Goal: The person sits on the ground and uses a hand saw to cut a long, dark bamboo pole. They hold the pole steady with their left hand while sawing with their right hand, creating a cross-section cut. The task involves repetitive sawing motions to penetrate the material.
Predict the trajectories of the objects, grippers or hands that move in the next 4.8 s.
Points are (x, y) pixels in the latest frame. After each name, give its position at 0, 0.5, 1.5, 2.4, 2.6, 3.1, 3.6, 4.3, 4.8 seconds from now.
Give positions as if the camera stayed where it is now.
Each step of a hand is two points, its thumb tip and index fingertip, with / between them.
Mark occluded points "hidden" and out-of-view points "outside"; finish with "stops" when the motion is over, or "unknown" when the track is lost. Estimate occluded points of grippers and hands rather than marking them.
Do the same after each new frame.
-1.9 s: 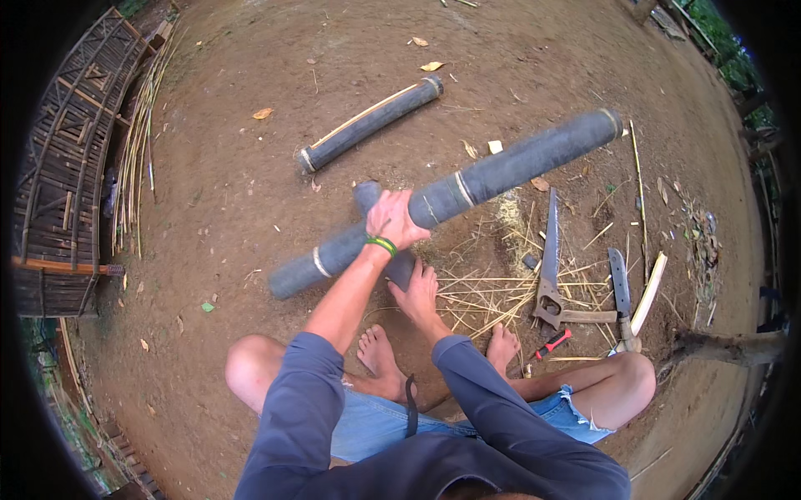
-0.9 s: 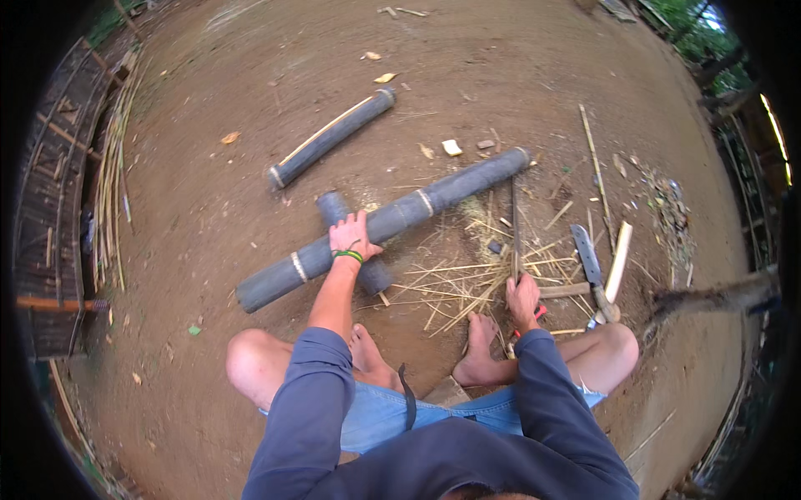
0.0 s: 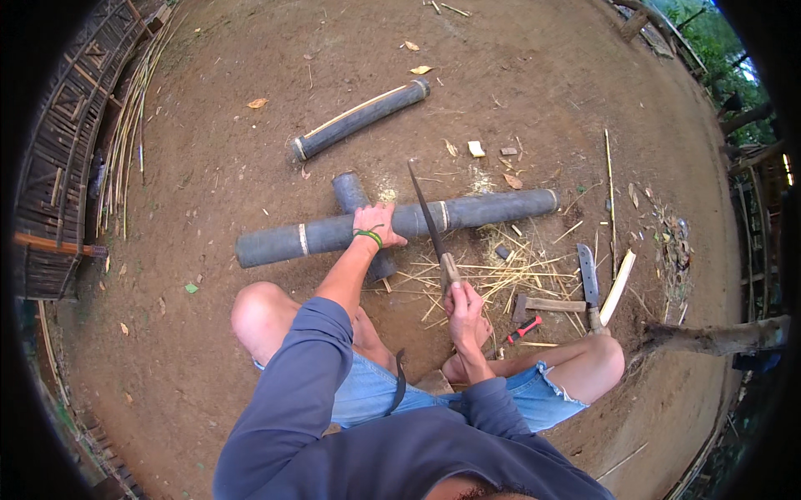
hand saw with wooden handle: (437, 242) (429, 228) (423, 224) (432, 259) (426, 210) (425, 197) (414, 206) (419, 208) (412, 195)
right hand: (457, 284)/(449, 296) (441, 269)/(439, 286) (438, 278)/(439, 286) (449, 300)/(452, 310) (442, 259)/(439, 276) (438, 232)/(437, 251) (432, 249)/(430, 268) (435, 248)/(432, 264) (432, 235)/(429, 251)

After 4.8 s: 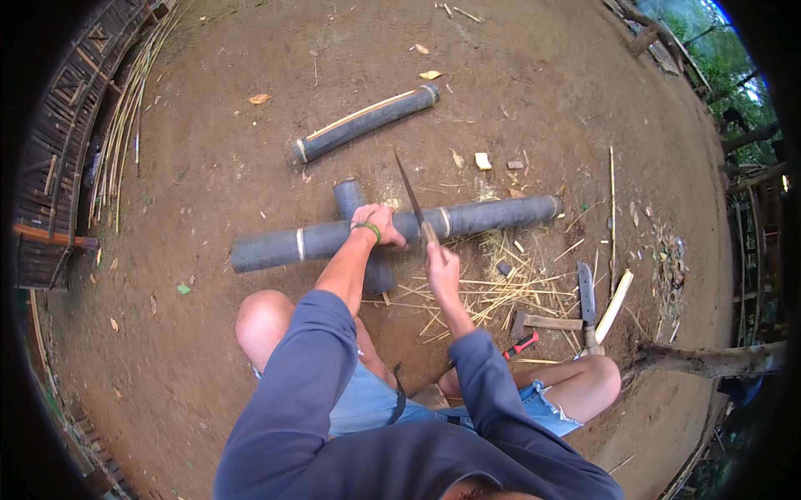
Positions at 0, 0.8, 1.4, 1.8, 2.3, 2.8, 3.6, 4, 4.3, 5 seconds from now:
long dark bamboo pole: (402, 227) (401, 240) (382, 232) (376, 238) (378, 234) (376, 235) (381, 226) (380, 231) (376, 231) (372, 232)
hand saw with wooden handle: (418, 212) (428, 231) (399, 222) (391, 222) (400, 233) (415, 269) (404, 230) (397, 210) (407, 240) (417, 266)
left hand: (405, 249)/(390, 219) (401, 258)/(398, 229) (386, 254)/(370, 222) (382, 260)/(365, 226) (370, 258)/(357, 227) (375, 254)/(360, 227) stops
right hand: (433, 251)/(429, 266) (431, 259)/(423, 275) (414, 257)/(415, 272) (412, 245)/(412, 263) (415, 268)/(416, 285) (437, 310)/(439, 329) (423, 266)/(423, 285) (419, 244)/(418, 267) (429, 272)/(427, 291) (438, 294)/(436, 315)

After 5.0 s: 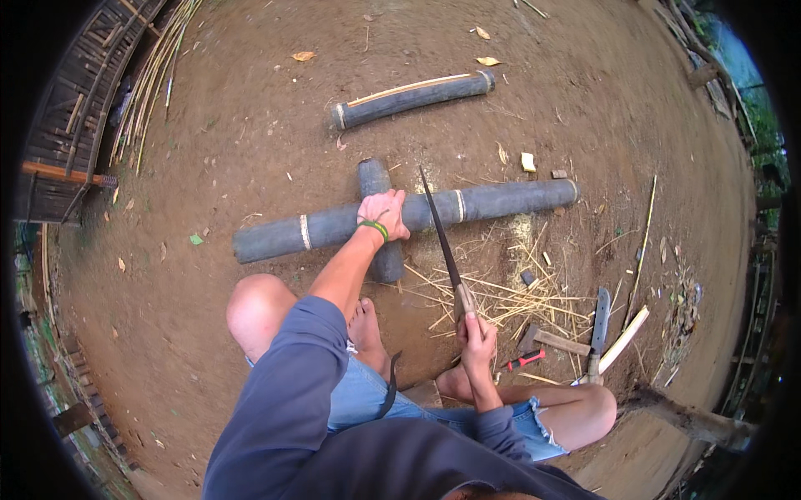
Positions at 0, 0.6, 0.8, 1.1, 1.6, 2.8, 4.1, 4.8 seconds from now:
long dark bamboo pole: (411, 214) (427, 210) (424, 210) (421, 208) stops
hand saw with wooden handle: (449, 261) (445, 197) (442, 196) (497, 193) (445, 233) (444, 250) (449, 262) (435, 197)
right hand: (464, 295)/(457, 315) (452, 239)/(446, 257) (452, 220)/(445, 242) (507, 247)/(491, 270) (460, 275)/(453, 298) (458, 292)/(452, 310) (466, 304)/(457, 326) (448, 227)/(442, 248)

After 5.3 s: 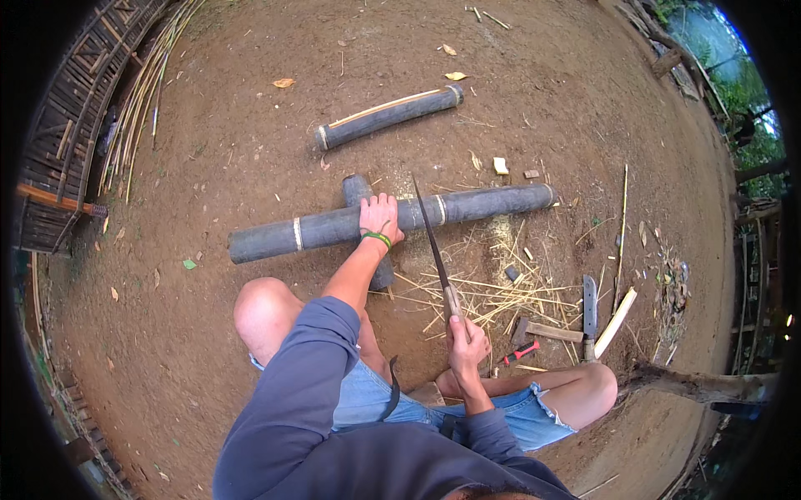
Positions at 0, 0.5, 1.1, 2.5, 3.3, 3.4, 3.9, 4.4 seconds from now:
hand saw with wooden handle: (441, 267) (433, 258) (417, 208) (417, 202) (407, 210) (412, 218) (407, 211) (407, 211)
right hand: (455, 319)/(457, 325) (450, 313)/(453, 315) (432, 242)/(429, 259) (425, 235)/(423, 254) (427, 239)/(424, 254) (426, 249)/(422, 263) (539, 237)/(535, 227) (531, 341)/(528, 345)

